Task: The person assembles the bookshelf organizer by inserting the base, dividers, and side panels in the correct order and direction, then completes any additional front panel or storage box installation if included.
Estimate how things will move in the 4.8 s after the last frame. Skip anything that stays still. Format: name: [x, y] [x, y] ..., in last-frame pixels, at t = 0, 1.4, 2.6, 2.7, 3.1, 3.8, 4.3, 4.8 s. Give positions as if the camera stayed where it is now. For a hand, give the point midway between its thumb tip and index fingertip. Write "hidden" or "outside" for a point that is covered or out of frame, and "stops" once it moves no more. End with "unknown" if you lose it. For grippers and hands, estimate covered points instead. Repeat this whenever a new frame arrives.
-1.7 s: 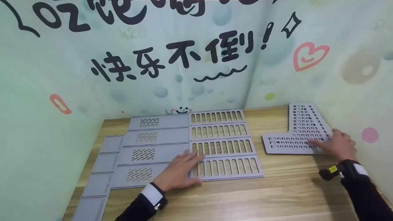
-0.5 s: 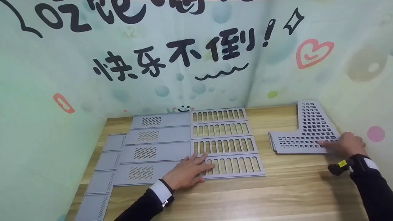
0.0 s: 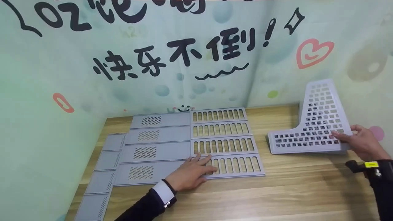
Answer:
gray slotted base panel: [225, 142] [227, 152] [229, 161] stops
gray L-shaped lattice divider: [319, 123] [319, 99] [310, 101] [310, 100] [309, 101] stops
left hand: [212, 170] [215, 185] [226, 208] [226, 208] unknown
right hand: [335, 128] [317, 102] [308, 104] [308, 104] [307, 105] [306, 100] stops

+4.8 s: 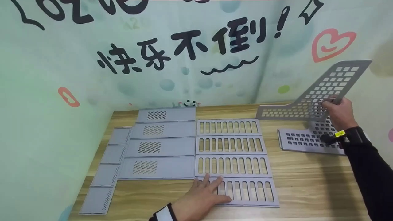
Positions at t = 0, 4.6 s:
left hand: [228, 206] [219, 201]

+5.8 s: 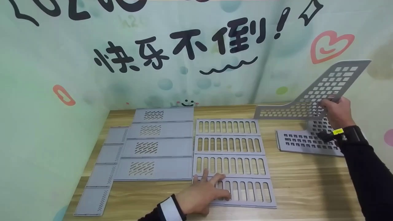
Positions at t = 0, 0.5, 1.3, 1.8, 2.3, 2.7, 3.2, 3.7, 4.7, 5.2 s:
gray L-shaped lattice divider: [319, 96] [320, 96] [317, 97] [310, 97] [299, 97] [281, 96] [251, 99] [241, 97] stops
gray L-shaped lattice divider: [316, 136] [316, 136] [316, 136] [316, 136] [316, 136] [316, 136] [316, 136] [316, 136] [316, 136] [326, 136]
right hand: [319, 91] [320, 93] [315, 94] [308, 94] [297, 93] [282, 93] [255, 96] [246, 94] [281, 104] [342, 138]

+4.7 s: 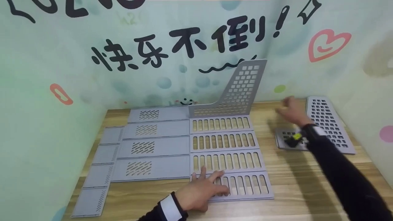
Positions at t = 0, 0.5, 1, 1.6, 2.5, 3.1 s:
gray L-shaped lattice divider: [323, 127] [327, 132] [330, 131] [333, 118] [321, 108] [320, 109]
right hand: [279, 102] [339, 135] [342, 130] [345, 112] [325, 99] [323, 99]

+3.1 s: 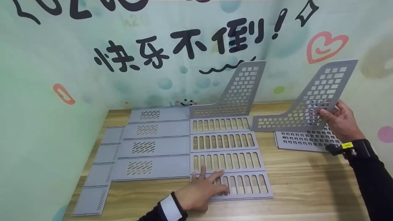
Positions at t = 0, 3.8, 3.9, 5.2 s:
gray L-shaped lattice divider: [314, 106] hidden hidden [252, 113]

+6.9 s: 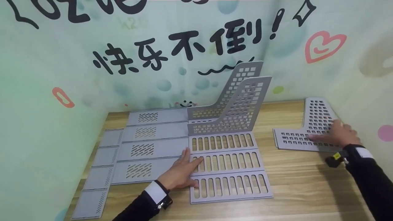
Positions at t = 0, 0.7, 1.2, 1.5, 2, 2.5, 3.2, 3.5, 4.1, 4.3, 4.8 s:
gray L-shaped lattice divider: [317, 129] [327, 129] [329, 123] [329, 123] [323, 126] [319, 125] [264, 131] [248, 133] [248, 133] [247, 133] [245, 132]
left hand: [200, 167] [208, 179] [215, 195] [215, 194] [215, 193] [215, 194] [214, 193] [213, 193] [210, 187] [205, 180] [206, 182]
right hand: [319, 127] [332, 132] [333, 116] [329, 115] [322, 117] [317, 121] [269, 130] [254, 129] [251, 128] stops

